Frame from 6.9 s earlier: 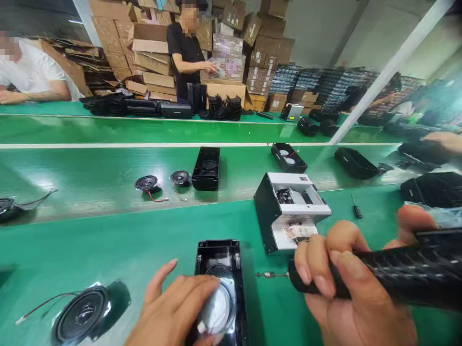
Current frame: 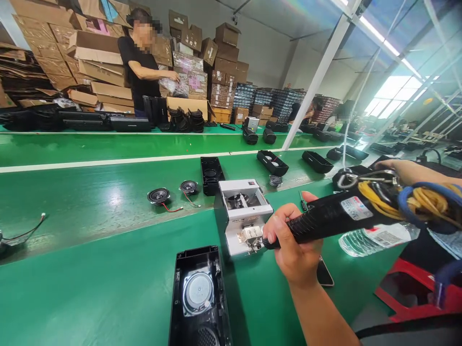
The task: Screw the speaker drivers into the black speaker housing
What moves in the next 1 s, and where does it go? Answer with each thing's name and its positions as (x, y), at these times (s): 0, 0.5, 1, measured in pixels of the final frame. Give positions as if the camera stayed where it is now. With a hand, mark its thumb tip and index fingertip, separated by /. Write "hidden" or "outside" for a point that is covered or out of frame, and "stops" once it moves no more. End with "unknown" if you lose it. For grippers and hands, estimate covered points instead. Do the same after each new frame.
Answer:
black electric screwdriver: (336, 215) (325, 226) (340, 305)
right hand: (276, 216)/(302, 194) (263, 223)/(289, 206) (299, 278)/(337, 239)

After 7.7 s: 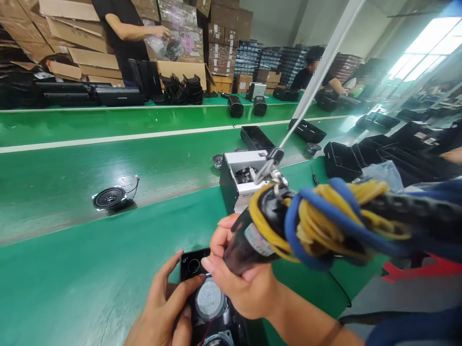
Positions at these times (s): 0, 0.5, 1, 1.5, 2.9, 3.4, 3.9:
black electric screwdriver: (260, 235) (274, 230) (350, 166) (334, 325) (304, 301) (374, 184) hidden
small silver-backed speaker driver: (209, 299) (209, 296) (209, 293) (209, 290) hidden hidden (202, 275)
large speaker driver with red wire: (217, 341) outside outside outside hidden hidden (215, 343)
right hand: (203, 260)/(217, 231) (223, 244)/(242, 225) (278, 195)/(303, 170) (251, 294)/(283, 234) (249, 298)/(276, 261) (284, 189)/(317, 162) unknown

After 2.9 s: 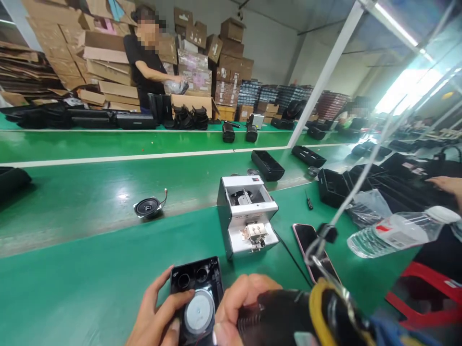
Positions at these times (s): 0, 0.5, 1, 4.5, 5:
black electric screwdriver: (285, 322) (342, 214) hidden (334, 217) hidden
black speaker housing: hidden hidden (201, 345) (191, 325) (196, 341)
small silver-backed speaker driver: hidden hidden (195, 299) (187, 289) (188, 293)
right hand: (236, 317)/(262, 282) (271, 214)/(299, 192) unknown

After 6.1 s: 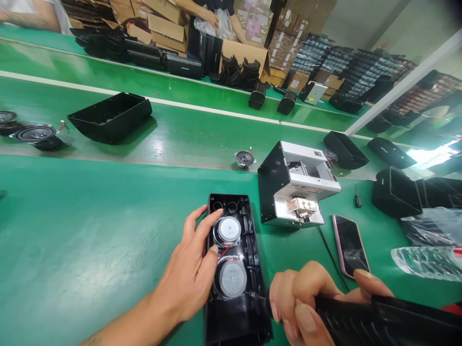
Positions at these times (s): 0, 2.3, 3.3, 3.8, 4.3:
black electric screwdriver: (375, 325) outside outside (441, 344) (387, 339)
black speaker housing: (234, 267) (225, 261) (230, 255) (234, 268) (234, 270)
left hand: (208, 240)/(221, 213) (231, 280)/(232, 281) (220, 237)/(233, 228) (216, 239)/(233, 233) (217, 239)/(233, 235)
right hand: (306, 306)/(362, 279) outside (391, 184)/(454, 173) (406, 312)/(440, 324) (319, 308)/(382, 284)

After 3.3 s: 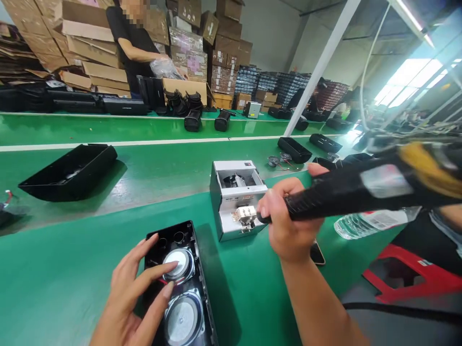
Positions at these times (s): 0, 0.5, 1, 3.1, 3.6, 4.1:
black electric screwdriver: (350, 190) (307, 320) (267, 338) (333, 186) (308, 319) (267, 336)
black speaker housing: (180, 298) (186, 312) (187, 313) (178, 296) (178, 296) (173, 319)
right hand: (270, 190)/(300, 172) (288, 301)/(307, 301) (231, 329)/(264, 284) (261, 193)/(288, 176) (291, 333)/(314, 340) (233, 327)/(266, 283)

